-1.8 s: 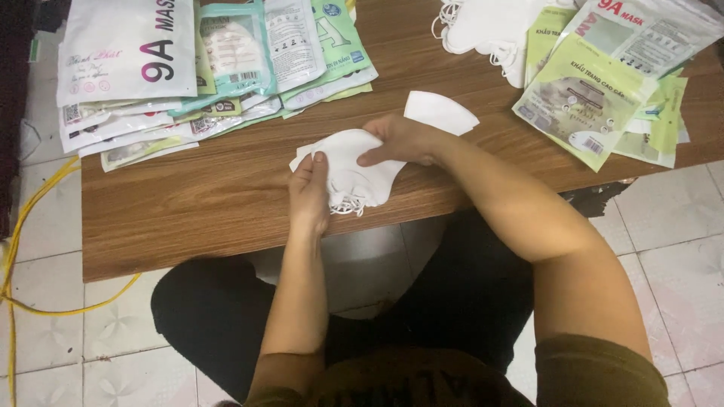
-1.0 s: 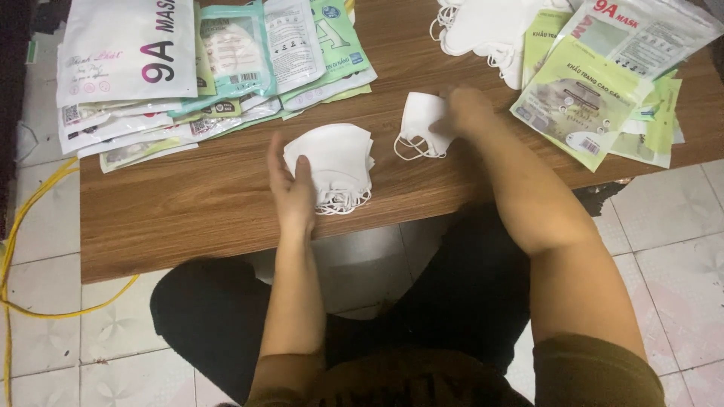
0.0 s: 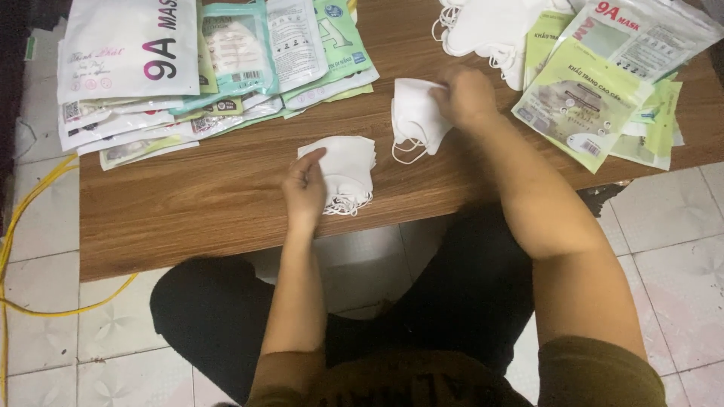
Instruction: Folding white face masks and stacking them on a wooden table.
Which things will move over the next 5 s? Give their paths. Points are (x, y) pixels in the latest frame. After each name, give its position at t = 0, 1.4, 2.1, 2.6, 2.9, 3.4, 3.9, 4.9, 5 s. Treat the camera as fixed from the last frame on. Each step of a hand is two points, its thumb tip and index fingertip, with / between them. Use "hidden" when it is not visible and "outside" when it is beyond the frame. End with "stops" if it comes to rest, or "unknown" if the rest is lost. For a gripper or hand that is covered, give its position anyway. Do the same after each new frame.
stack of white face masks: (343, 172) (343, 172) (343, 172) (343, 172) (340, 168) (372, 112) (395, 98) (386, 39) (386, 39)
bunch of folded white masks: hidden hidden hidden hidden (273, 140) (244, 130) (280, 143) (334, 139) (337, 149)
white face mask: (421, 113) (335, 160) hidden hidden hidden hidden hidden hidden hidden
white face mask: hidden (417, 120) (361, 129) (336, 161) hidden hidden hidden hidden hidden
left hand: (316, 166)/(324, 152) (303, 154)/(307, 144) (294, 154)/(307, 149) (301, 150)/(310, 145) (251, 143)/(258, 135) (238, 148)/(238, 146) (249, 132)/(253, 132) (317, 121)/(324, 126) (317, 131)/(323, 137)
right hand: (438, 92)/(440, 89) (429, 126)/(438, 96) (381, 118)/(380, 112) (347, 146)/(349, 141) (343, 145)/(343, 125) (352, 163)/(340, 137) (387, 93)/(392, 68) (403, 116)/(419, 80) (408, 117)/(421, 84)

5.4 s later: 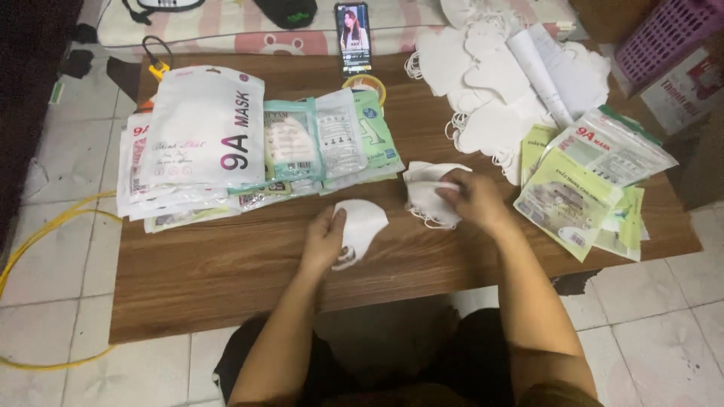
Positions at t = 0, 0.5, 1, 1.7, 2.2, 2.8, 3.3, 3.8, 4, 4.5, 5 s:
bunch of folded white masks: (360, 227) (361, 216) (365, 212) (363, 213) (363, 214) (364, 216) (363, 217) (351, 216) (352, 220) (358, 222) (362, 216)
white face mask: (436, 193) (373, 212) hidden hidden hidden hidden hidden hidden hidden hidden hidden
white face mask: hidden hidden hidden (433, 180) (432, 180) (432, 181) (432, 182) (380, 217) (372, 222) (373, 222) hidden
left hand: (342, 211)/(342, 212) (337, 189)/(351, 193) (336, 195)/(347, 195) (333, 195)/(342, 193) (333, 196)/(342, 196) (336, 198)/(344, 198) stops
right hand: (444, 195)/(442, 185) (377, 195)/(378, 189) (419, 168)/(421, 151) (432, 178)/(437, 161) (435, 179)/(434, 162) (431, 181)/(435, 167) (431, 179)/(434, 166) (372, 206)/(372, 194) (362, 214)/(362, 205) (360, 215)/(364, 204) (429, 182)/(435, 154)

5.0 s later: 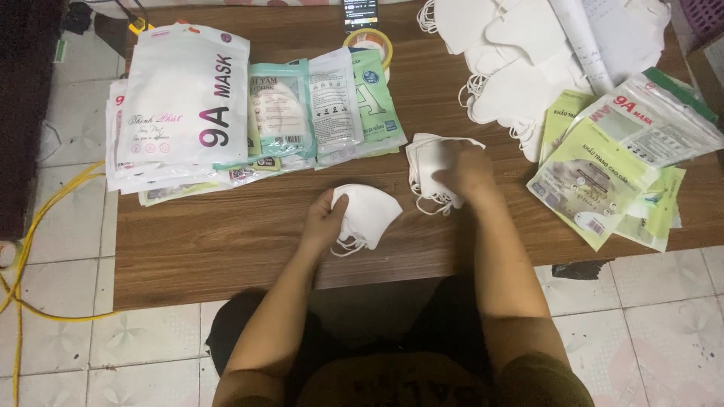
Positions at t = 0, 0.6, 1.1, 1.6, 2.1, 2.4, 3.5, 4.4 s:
white face mask: (439, 173) (433, 181) (374, 215) (372, 219) hidden hidden hidden hidden
white face mask: hidden hidden hidden hidden (437, 167) (437, 167) (371, 218) hidden
right hand: (438, 177)/(445, 147) (435, 171)/(440, 162) (367, 199)/(373, 190) (366, 204)/(368, 193) (431, 170)/(450, 142) (437, 168)/(448, 154) (437, 162)/(447, 142) (456, 159)/(459, 147)

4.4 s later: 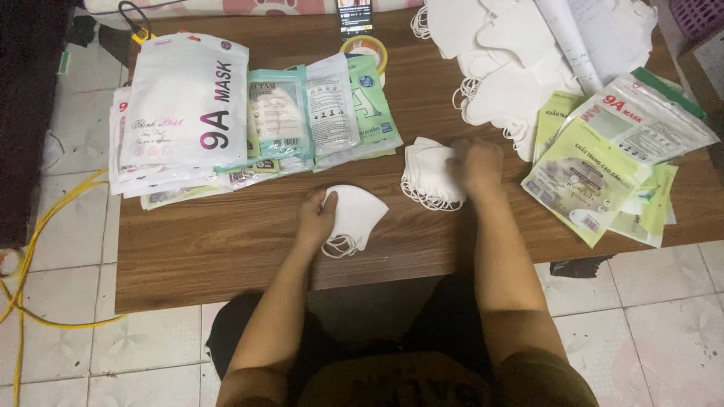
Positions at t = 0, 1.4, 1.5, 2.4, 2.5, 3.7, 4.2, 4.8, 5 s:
white face mask: (437, 172) (364, 216) (364, 215) hidden hidden hidden hidden hidden hidden
white face mask: hidden hidden hidden (424, 174) (412, 181) (365, 216) hidden hidden hidden
right hand: (451, 160)/(454, 149) (364, 197)/(367, 192) (363, 198)/(367, 192) (433, 166)/(437, 158) (420, 169)/(424, 160) (413, 165)/(414, 155) (425, 171)/(442, 142) (433, 168)/(445, 150) (434, 167)/(444, 150)

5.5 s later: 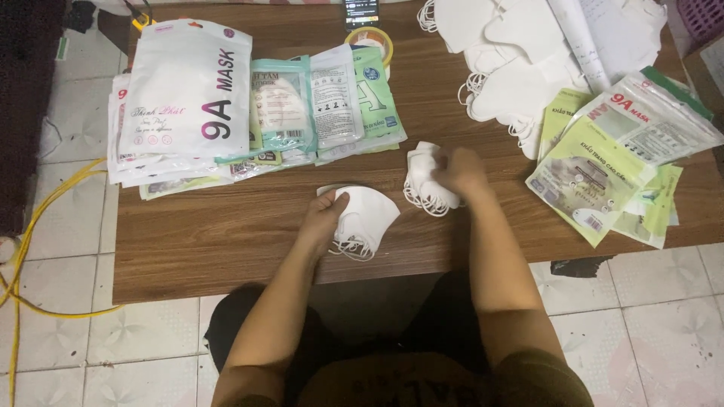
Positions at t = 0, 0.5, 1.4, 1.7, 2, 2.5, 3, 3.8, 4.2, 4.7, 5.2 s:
bunch of folded white masks: (364, 218) (355, 219) (368, 218) (367, 218) (367, 220) (366, 222) (371, 219) (343, 211) (364, 199) (363, 198) (357, 213)
white face mask: (429, 175) (385, 212) (370, 215) hidden hidden hidden hidden hidden hidden hidden hidden
white face mask: hidden hidden (432, 175) (433, 175) (430, 175) (382, 213) (375, 215) hidden hidden hidden hidden
white face mask: hidden hidden hidden hidden hidden hidden hidden (435, 183) (433, 182) (444, 170) (392, 203)
left hand: (343, 198)/(350, 196) (341, 193)/(350, 191) (347, 204)/(345, 179) (347, 207)/(359, 189) (344, 207)/(358, 200) (354, 194)/(355, 198) (357, 202)/(352, 199) (324, 198)/(314, 195) (347, 183)/(347, 176) (339, 175)/(347, 171) (350, 184)/(361, 183)
right hand: (437, 176)/(437, 163) (377, 204)/(381, 188) (429, 174)/(444, 145) (432, 173)/(446, 152) (439, 166)/(442, 155) (378, 198)/(383, 188) (433, 177)/(447, 154) (434, 182)/(446, 158) (434, 184)/(444, 166) (452, 160)/(455, 144) (406, 185)/(407, 174)

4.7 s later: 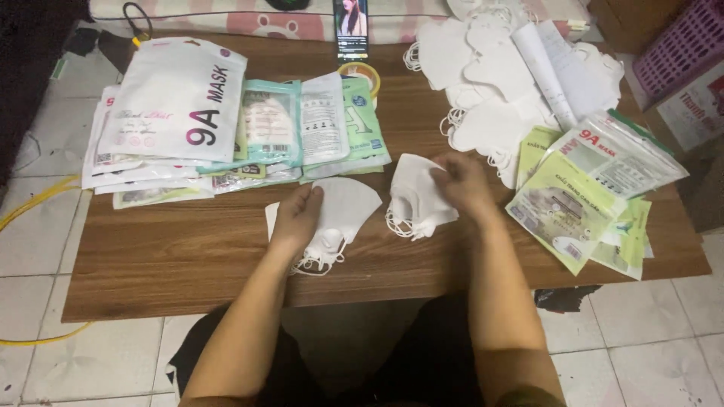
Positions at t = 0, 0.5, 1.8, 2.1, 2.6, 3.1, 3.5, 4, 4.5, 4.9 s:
bunch of folded white masks: (339, 215) (333, 230) (336, 218) (326, 215) (337, 227) (340, 226) (345, 215) (350, 220) (343, 218) (346, 231)
white face mask: (421, 190) (369, 221) (340, 213) hidden hidden hidden hidden hidden hidden hidden
white face mask: hidden hidden (412, 203) (401, 195) (357, 218) (350, 219) (349, 211) hidden hidden hidden
white face mask: hidden hidden hidden hidden hidden (420, 197) (414, 198) (413, 201) (409, 203) (372, 226)
left hand: (316, 190)/(325, 188) (327, 200)/(338, 200) (312, 192)/(322, 193) (309, 193)/(320, 191) (325, 199)/(337, 197) (334, 204)/(339, 199) (325, 197)/(332, 194) (330, 202)/(335, 197) (326, 198)/(335, 196) (336, 204)/(344, 203)
right hand: (428, 179)/(430, 165) (383, 202)/(384, 192) (413, 205)/(417, 189) (399, 194)/(403, 173) (356, 222)/(361, 207) (344, 232)/(357, 209) (416, 196)/(426, 172) (417, 199)/(425, 180) (419, 180)/(422, 171) (374, 210)/(375, 199)

